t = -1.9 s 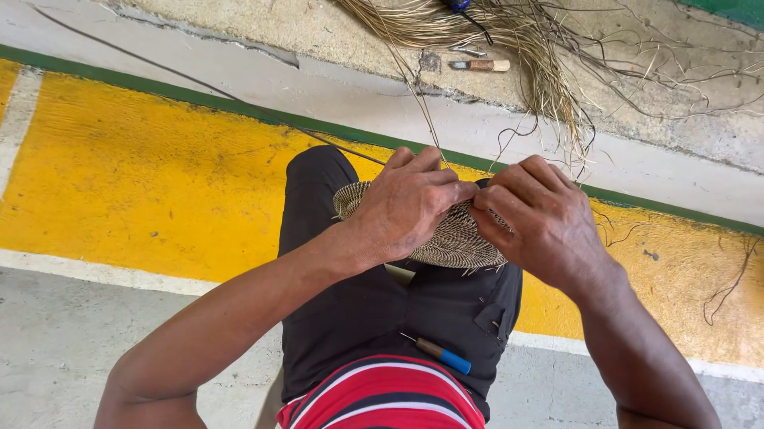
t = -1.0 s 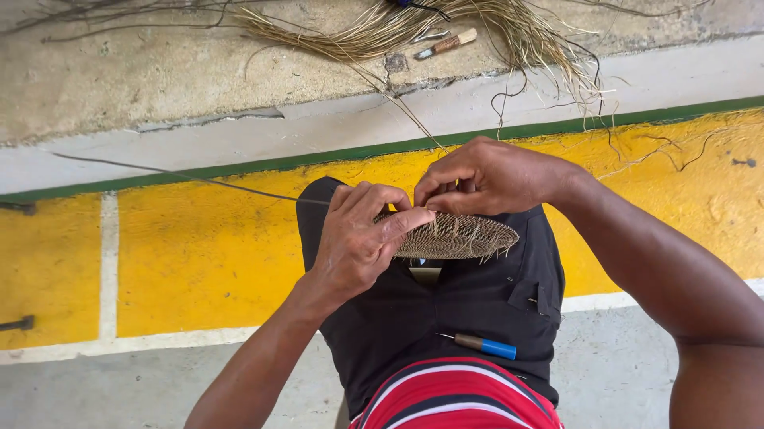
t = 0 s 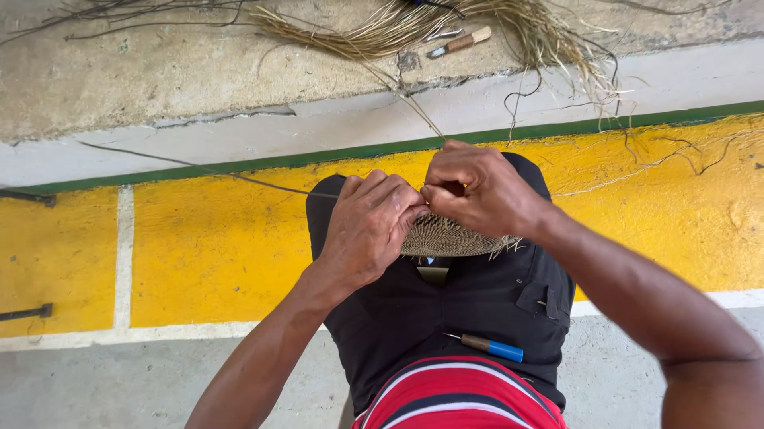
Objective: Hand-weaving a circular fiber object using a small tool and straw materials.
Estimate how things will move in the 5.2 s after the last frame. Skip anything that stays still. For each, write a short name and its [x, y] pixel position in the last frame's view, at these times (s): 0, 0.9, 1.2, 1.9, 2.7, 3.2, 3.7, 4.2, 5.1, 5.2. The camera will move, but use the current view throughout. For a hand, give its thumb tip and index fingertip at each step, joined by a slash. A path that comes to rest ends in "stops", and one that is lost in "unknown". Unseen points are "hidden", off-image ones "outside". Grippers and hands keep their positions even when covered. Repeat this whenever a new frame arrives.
round woven fiber disc: [437, 235] [423, 234] [428, 234] [427, 233] [423, 224] [418, 226] [420, 226] [420, 224] [411, 217] [412, 213]
blue-handled awl: [489, 346] [489, 346] [489, 346] [489, 346] [489, 346] [489, 346] [475, 380] [461, 246] [459, 241] [459, 237]
left hand: [424, 213]/[420, 203] [414, 216]/[413, 185] [416, 217]/[423, 192] [414, 220]/[414, 204] [423, 217]/[417, 186] [424, 205]/[420, 194] [429, 205]/[428, 198] [430, 208]/[431, 200] [433, 197]/[431, 189] [433, 197]/[432, 186]
right hand: [427, 198]/[440, 196] [449, 205]/[436, 193] [449, 205]/[434, 193] [449, 211]/[436, 197] [446, 215]/[433, 201] [450, 239]/[453, 219] [468, 384]/[471, 362] [458, 253]/[464, 225] [515, 161]/[509, 158] [503, 124]/[500, 124]

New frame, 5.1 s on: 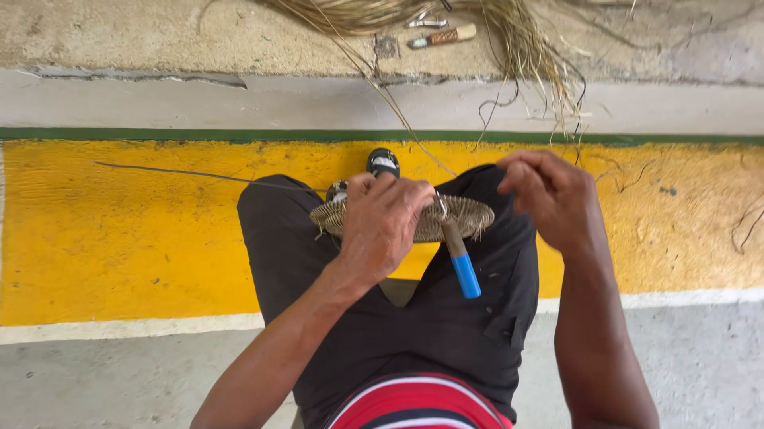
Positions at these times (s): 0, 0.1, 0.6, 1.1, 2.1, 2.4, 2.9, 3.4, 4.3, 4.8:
round woven fiber disc: [402, 218] [403, 214] [393, 192] [390, 187] [405, 218] [401, 229] [408, 230] [417, 232] [419, 244] [416, 245]
blue-handled awl: [458, 253] [455, 243] [432, 176] [426, 162] [448, 249] [451, 272] [456, 273] [468, 286] [468, 308] [463, 310]
small wooden-handled knife: [443, 37] [443, 37] [428, 39] hidden hidden [495, 232] [496, 180] [497, 126] [445, 179] [452, 169]
long pale straw strand: hidden hidden hidden hidden hidden [375, 145] [391, 315] [416, 315] [405, 309] [364, 321]
left hand: [428, 199]/[427, 192] [427, 199]/[428, 188] [418, 195]/[422, 173] [420, 189]/[420, 167] [424, 179]/[420, 155] [407, 158]/[417, 163] [413, 172]/[418, 167] [418, 196]/[419, 191] [399, 199]/[409, 215] [394, 206]/[403, 216]
right hand: [509, 169]/[500, 164] [496, 127]/[491, 126] [434, 45]/[430, 37] [402, 46]/[400, 45] [451, 55]/[441, 58] [467, 243]/[466, 239] [512, 325]/[499, 310] [452, 136]/[453, 141] [439, 180]/[433, 160] [497, 133]/[498, 117]

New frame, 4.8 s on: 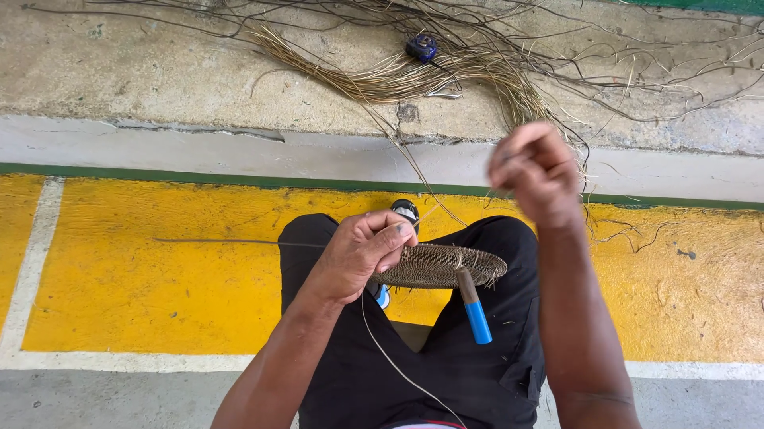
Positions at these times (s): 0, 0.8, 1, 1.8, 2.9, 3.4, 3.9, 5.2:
round woven fiber disc: [425, 266] [428, 264] [429, 263] [427, 261] [434, 260] [424, 249] [431, 245] [430, 271]
blue-handled awl: [472, 302] [475, 297] [476, 298] [473, 294] [485, 294] [472, 274] [481, 277] [466, 309]
small wooden-handled knife: [460, 193] [467, 183] [464, 191] [500, 210] hidden [443, 109] [451, 106] [451, 106]
long pale straw strand: [372, 336] [392, 325] [392, 325] [388, 326] [405, 323] [379, 311] [411, 316] [468, 239]
left hand: [407, 228]/[414, 238] [421, 221]/[420, 212] [421, 221]/[421, 212] [412, 212]/[414, 211] [425, 227]/[425, 235] [411, 220]/[413, 229] [442, 216]/[441, 210] [432, 256]/[436, 242]
right hand: [500, 169]/[501, 155] [467, 191]/[462, 181] [466, 194]/[461, 178] [484, 204]/[470, 185] [488, 158]/[483, 159] [434, 114]/[433, 112] [452, 192]/[458, 214] [464, 282]/[459, 279]

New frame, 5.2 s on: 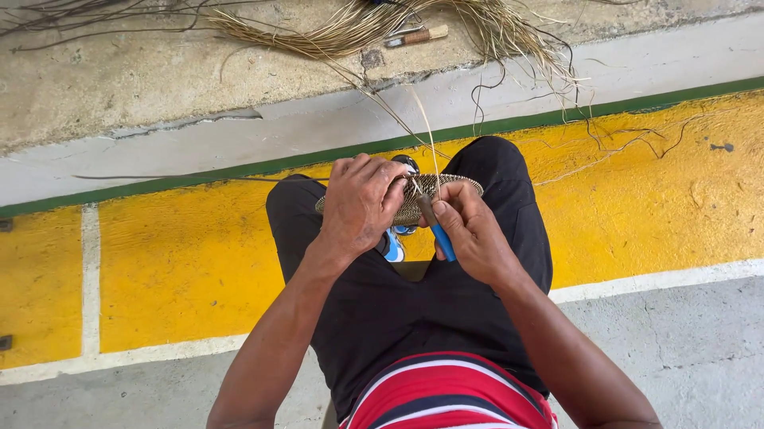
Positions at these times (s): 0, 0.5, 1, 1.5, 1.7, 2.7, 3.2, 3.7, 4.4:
round woven fiber disc: [403, 200] [400, 199] [395, 196] [385, 200] [384, 201] [387, 208] [387, 209] [380, 206] [385, 211]
blue-handled awl: [436, 225] [440, 227] [461, 327] [460, 333] stops
long pale straw strand: [434, 161] [447, 171] [378, 309] [499, 151] [458, 152] [438, 150] [461, 148] [457, 182] [435, 195]
left hand: [402, 185]/[403, 171] [400, 180]/[399, 171] [400, 179]/[396, 174] [392, 175]/[386, 171] [391, 176]/[386, 172] [381, 188]/[370, 180] [368, 189]/[363, 183] [386, 196]/[377, 188] [393, 208]/[377, 198]
right hand: [440, 204]/[437, 202] [446, 207]/[442, 207] [477, 319]/[473, 312] [419, 193]/[417, 189] [417, 191]/[420, 186] [394, 193]/[403, 177] [389, 199]/[402, 187] [413, 194]/[409, 172] [407, 194]/[407, 179]

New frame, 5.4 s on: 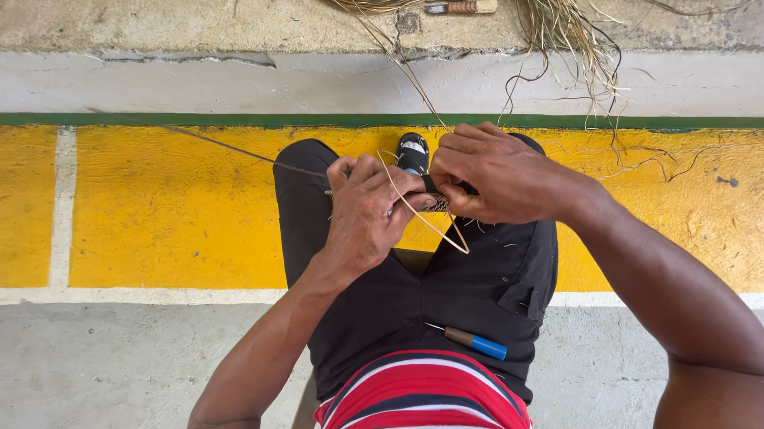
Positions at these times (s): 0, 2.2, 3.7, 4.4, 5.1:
long pale straw strand: [439, 232] [433, 259] [492, 251] [494, 271] [546, 121]
left hand: [432, 204]/[422, 191] [429, 174]/[443, 153] [422, 179]/[443, 157] [429, 184]/[458, 162] [436, 190]/[453, 179]

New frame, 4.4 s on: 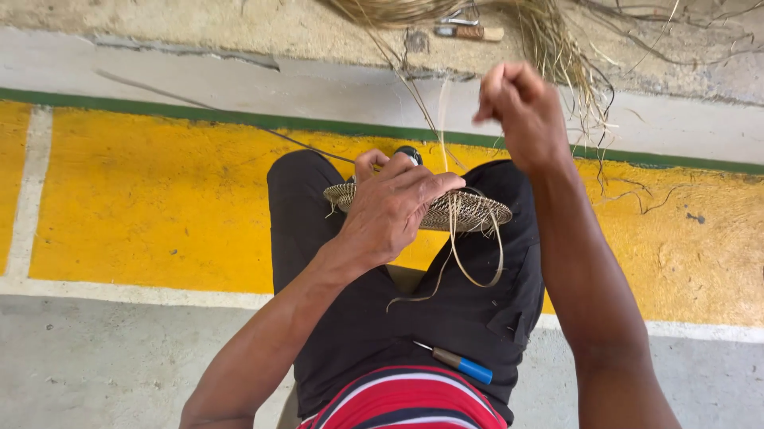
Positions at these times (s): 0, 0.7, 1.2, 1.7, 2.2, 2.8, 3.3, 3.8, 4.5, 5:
round woven fiber disc: [420, 207] [424, 216] [423, 221] [421, 223] [421, 223] [417, 222] [417, 221] [415, 221] [408, 212] [413, 212]
long pale straw strand: [487, 284] [545, 147] [475, 223] [472, 290] [475, 136] [530, 204] [442, 121] [482, 148] [463, 125] [475, 129]
left hand: [431, 196]/[462, 177] [438, 202]/[454, 193] [436, 206]/[452, 195] [435, 206]/[457, 192] [445, 225]/[469, 204] [446, 211]/[467, 197] [438, 210]/[458, 203] [442, 194]/[446, 183] [452, 176]/[447, 174] [438, 185]/[456, 168]
right hand: [486, 89]/[485, 107] [509, 68]/[500, 69] [451, 162]/[471, 175] [471, 189]/[467, 182] [506, 33]/[489, 56] [454, 95]/[445, 114] outside/[429, 21] [605, 16]/[599, 18] [497, 227]/[487, 223] [465, 205]/[474, 203]

